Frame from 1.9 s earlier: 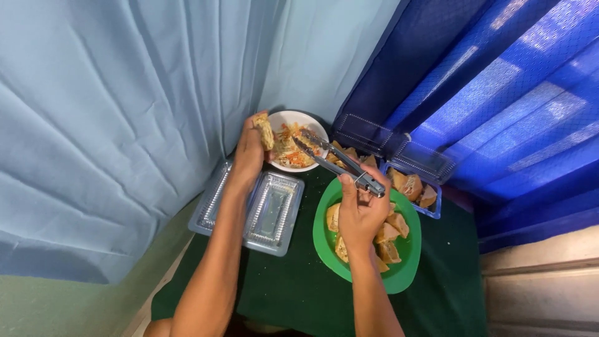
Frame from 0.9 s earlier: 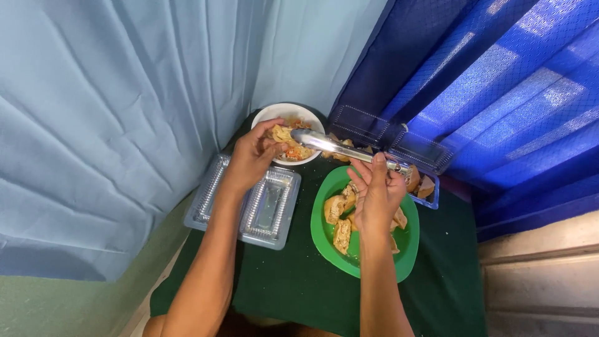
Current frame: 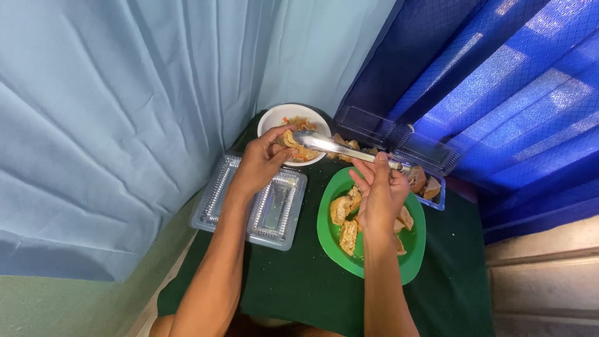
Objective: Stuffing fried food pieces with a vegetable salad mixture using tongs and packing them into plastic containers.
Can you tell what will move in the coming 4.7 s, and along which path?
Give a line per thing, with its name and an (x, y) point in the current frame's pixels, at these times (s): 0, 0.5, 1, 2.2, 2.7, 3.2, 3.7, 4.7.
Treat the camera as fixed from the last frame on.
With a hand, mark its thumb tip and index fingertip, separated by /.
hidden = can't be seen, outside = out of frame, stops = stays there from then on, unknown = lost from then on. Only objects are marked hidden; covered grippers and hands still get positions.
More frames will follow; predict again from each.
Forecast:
metal tongs: (351, 152) (356, 152) (343, 142) (304, 130) (296, 116) (328, 112) (317, 133) (346, 134)
fried tofu piece: (293, 141) (293, 142) (262, 121) (258, 120) (258, 121) (258, 122) (259, 122) (272, 127)
left hand: (294, 154)/(293, 128) (290, 154)/(290, 128) (263, 131)/(251, 111) (259, 131)/(247, 111) (259, 130)/(247, 111) (259, 130)/(247, 111) (261, 130)/(249, 111) (269, 138)/(262, 115)
right hand: (383, 153)/(375, 163) (388, 154)/(377, 164) (361, 143)/(372, 142) (304, 127)/(315, 121) (295, 114)/(305, 105) (332, 110)/(344, 97) (321, 131)/(330, 127) (372, 138)/(379, 136)

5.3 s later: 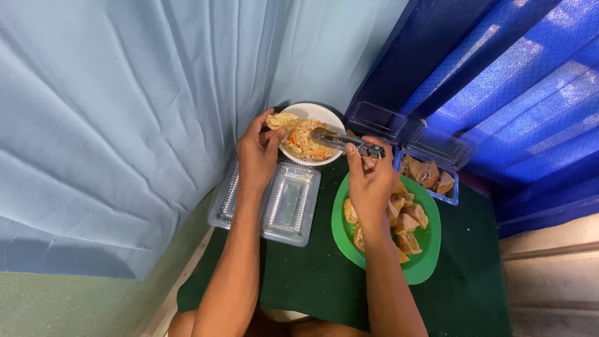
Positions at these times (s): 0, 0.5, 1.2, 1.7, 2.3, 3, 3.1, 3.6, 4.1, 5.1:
metal tongs: (347, 142) (367, 137) (369, 139) (354, 143) (369, 139) (394, 101) (373, 115) (356, 129) (394, 108) (369, 126)
right hand: (353, 145)/(363, 139) (391, 140)/(396, 139) (386, 143)/(398, 142) (362, 144)/(375, 138) (381, 142)/(391, 138) (435, 109)/(435, 110) (406, 119)/(406, 118) (384, 131)/(391, 125) (434, 111)/(432, 115) (399, 125)/(400, 131)

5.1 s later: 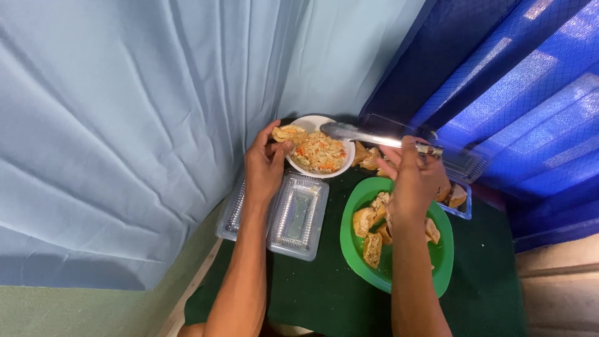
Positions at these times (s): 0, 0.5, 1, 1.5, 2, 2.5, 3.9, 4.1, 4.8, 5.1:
metal tongs: (380, 139) (343, 147) (344, 147) (367, 146) (374, 145) (376, 146) (391, 145) (382, 152) (383, 152) (375, 152)
fried tofu piece: (289, 135) (288, 135) (289, 136) (292, 136) (292, 136) (302, 143) (304, 142) (293, 135) stops
left hand: (289, 145)/(279, 123) (289, 144)/(279, 124) (289, 144)/(279, 123) (291, 146)/(281, 124) (292, 145)/(283, 123) (305, 151)/(297, 124) (300, 151)/(294, 125) (290, 144)/(280, 119) stops
right hand: (410, 138)/(411, 144) (349, 143)/(358, 142) (353, 145)/(362, 143) (378, 146)/(390, 141) (391, 148)/(399, 140) (403, 151)/(411, 141) (425, 148)/(426, 146) (394, 152)/(406, 148) (393, 152)/(406, 148) (384, 150)/(396, 146)

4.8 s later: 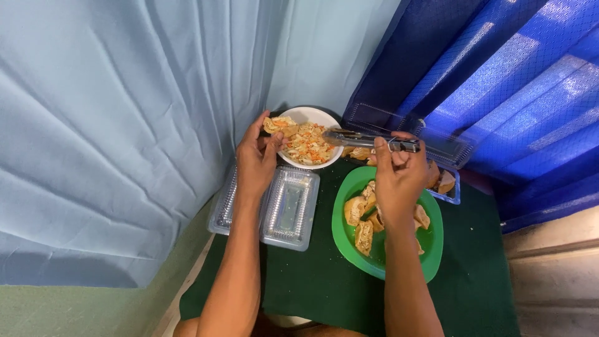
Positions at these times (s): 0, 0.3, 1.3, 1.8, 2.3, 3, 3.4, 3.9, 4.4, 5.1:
metal tongs: (371, 141) (362, 141) (357, 145) (370, 137) (370, 140) (366, 139) (367, 128) (334, 119) (317, 117) (355, 114)
fried tofu piece: (280, 126) (280, 127) (284, 129) (291, 132) (294, 135) (296, 138) (289, 134) (264, 122) (267, 122) (272, 124)
left hand: (277, 136)/(266, 112) (277, 136)/(268, 113) (279, 137)/(271, 113) (285, 141)/(278, 115) (293, 144)/(287, 119) (295, 146)/(290, 121) (289, 141)/(280, 114) (264, 130)/(247, 107) (265, 131)/(250, 107) (270, 132)/(255, 107)
right hand: (380, 141)/(393, 136) (372, 139)/(384, 134) (366, 145)/(376, 140) (401, 142)/(405, 137) (399, 144)/(405, 138) (390, 136)/(394, 131) (402, 126)/(403, 122) (340, 116)/(352, 111) (323, 112)/(335, 110) (363, 109)/(374, 103)

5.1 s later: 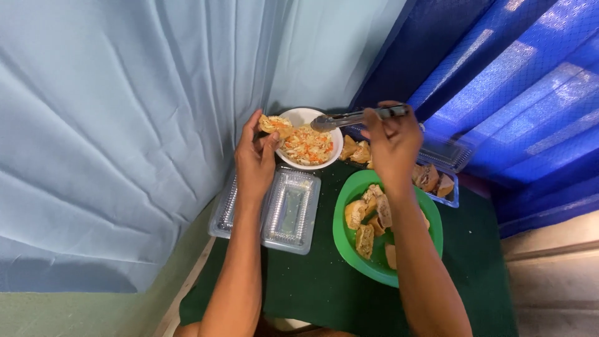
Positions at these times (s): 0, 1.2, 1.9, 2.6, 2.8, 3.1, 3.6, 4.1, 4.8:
metal tongs: (359, 117) (374, 118) (374, 126) (356, 128) (361, 123) (363, 121) (351, 123) (354, 121) (369, 122)
fried tofu piece: (276, 126) (277, 127) (282, 130) (287, 133) (287, 132) (289, 133) stops
left hand: (274, 135)/(259, 109) (277, 135)/(264, 111) (282, 138)/(270, 114) (288, 142)/(275, 117) (287, 141)/(274, 115) (289, 141)/(278, 115) stops
right hand: (368, 112)/(378, 107) (400, 116)/(406, 113) (393, 123)/(399, 121) (385, 128)/(390, 125) (390, 124)/(394, 120) (387, 120)/(394, 113) (362, 125)/(372, 109) (369, 124)/(378, 107) (389, 122)/(399, 107)

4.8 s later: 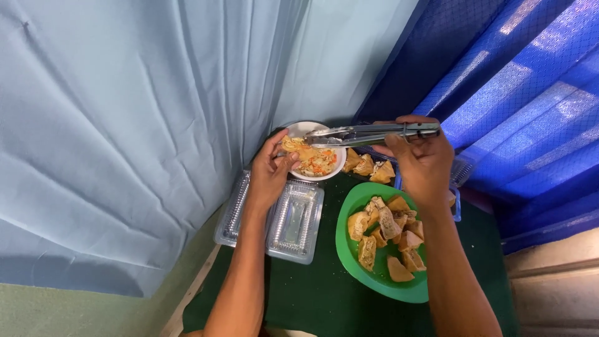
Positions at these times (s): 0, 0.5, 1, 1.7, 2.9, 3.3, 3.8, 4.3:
metal tongs: (371, 135) (362, 137) (372, 135) (359, 150) (362, 156) (382, 152) (360, 153) (365, 154)
right hand: (390, 135)/(400, 121) (376, 137)/(384, 123) (392, 139)/(400, 129) (357, 154)/(376, 142) (367, 159)/(377, 153) (407, 156)/(412, 156) (389, 158)/(393, 155) (394, 160)/(400, 155)

